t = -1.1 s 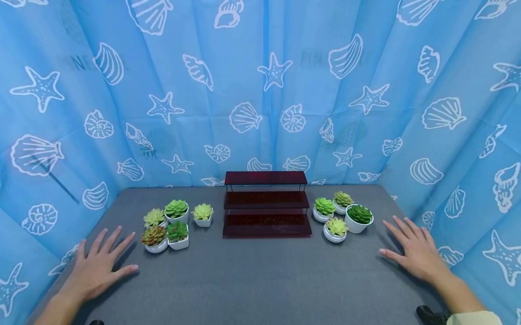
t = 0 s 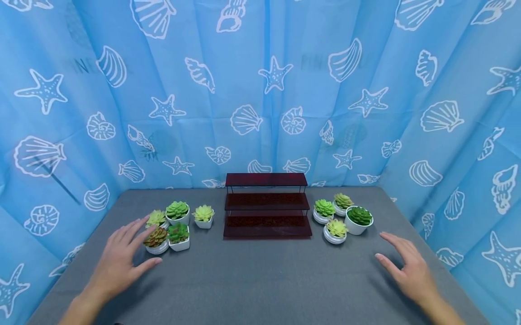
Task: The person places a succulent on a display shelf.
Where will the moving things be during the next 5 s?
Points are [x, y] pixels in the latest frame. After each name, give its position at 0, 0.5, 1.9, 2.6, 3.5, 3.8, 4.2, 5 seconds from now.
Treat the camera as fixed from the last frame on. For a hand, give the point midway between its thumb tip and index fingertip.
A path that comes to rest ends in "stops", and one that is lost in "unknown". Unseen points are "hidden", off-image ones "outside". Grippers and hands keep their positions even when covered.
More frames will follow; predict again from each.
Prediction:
pale yellow-green succulent in round white pot: [336, 231] [336, 231] [336, 231] [336, 231] [328, 233] [322, 232] [316, 222] [304, 185]
left hand: [165, 243] [183, 239] [227, 209] [236, 209] [240, 216] [240, 219] stops
right hand: [382, 245] [375, 241] [347, 230] [343, 231] [333, 233] [327, 232] [321, 222] [309, 183]

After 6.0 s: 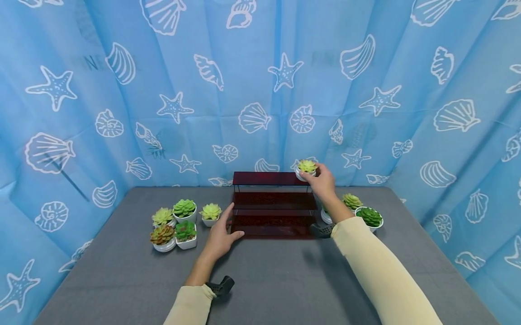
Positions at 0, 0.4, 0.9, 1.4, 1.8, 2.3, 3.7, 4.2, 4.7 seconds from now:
dark green succulent in larger white pot: [370, 218] [370, 218] [370, 218] [370, 218] [370, 218] [370, 218] [367, 223] [365, 232] [349, 237]
right hand: [312, 168] [311, 169] [316, 168] [334, 161] [349, 166] [367, 183] [373, 216] [369, 225] [355, 232]

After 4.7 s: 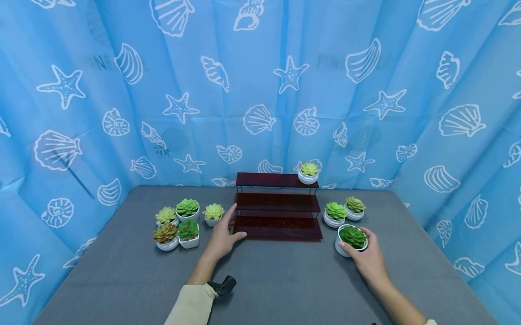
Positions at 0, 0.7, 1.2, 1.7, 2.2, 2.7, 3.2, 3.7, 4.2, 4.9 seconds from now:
dark green succulent in larger white pot: [352, 240] [320, 231] [299, 217] [290, 200] [281, 197] stops
right hand: [357, 235] [322, 228] [303, 215] [294, 198] [288, 190] [288, 189] [290, 191] [302, 194] [321, 201] [342, 211]

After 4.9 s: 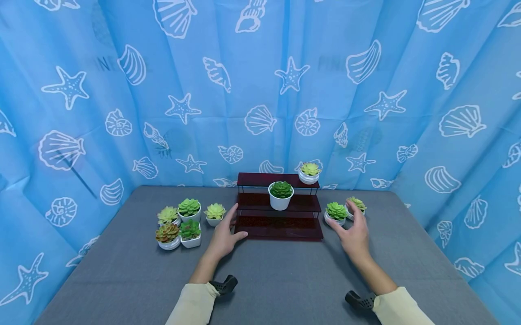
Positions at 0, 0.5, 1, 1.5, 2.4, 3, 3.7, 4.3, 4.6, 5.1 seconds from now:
bright green succulent in round white pot: [335, 214] [335, 214] [336, 214] [336, 213] [337, 202] [324, 196] [312, 195] stops
right hand: [343, 211] [346, 216] [345, 214] [343, 214] [341, 202] [328, 197] [317, 196] [317, 198] [321, 204] [342, 208]

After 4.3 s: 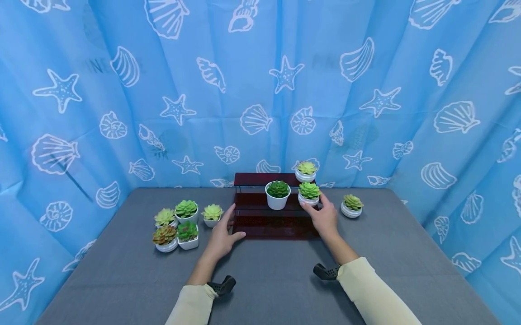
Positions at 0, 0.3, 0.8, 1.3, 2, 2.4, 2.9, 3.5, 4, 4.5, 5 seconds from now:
olive green succulent in round white pot: [352, 206] [352, 206] [352, 206] [352, 206] [352, 206] [352, 205] [351, 206] [345, 212] [340, 221] [329, 222] [314, 223]
right hand: [314, 197] [318, 202] [339, 206] [356, 199] [363, 204] [361, 205] [359, 208] [353, 213] [349, 222] [337, 223] [322, 224]

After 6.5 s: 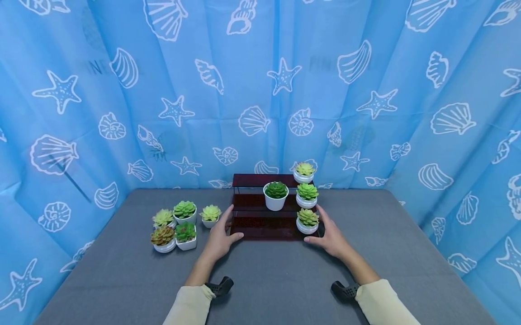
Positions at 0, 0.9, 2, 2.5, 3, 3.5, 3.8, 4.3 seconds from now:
left hand: [243, 219] [241, 219] [233, 210] [212, 221] [190, 225] [171, 223] [166, 227] [166, 235]

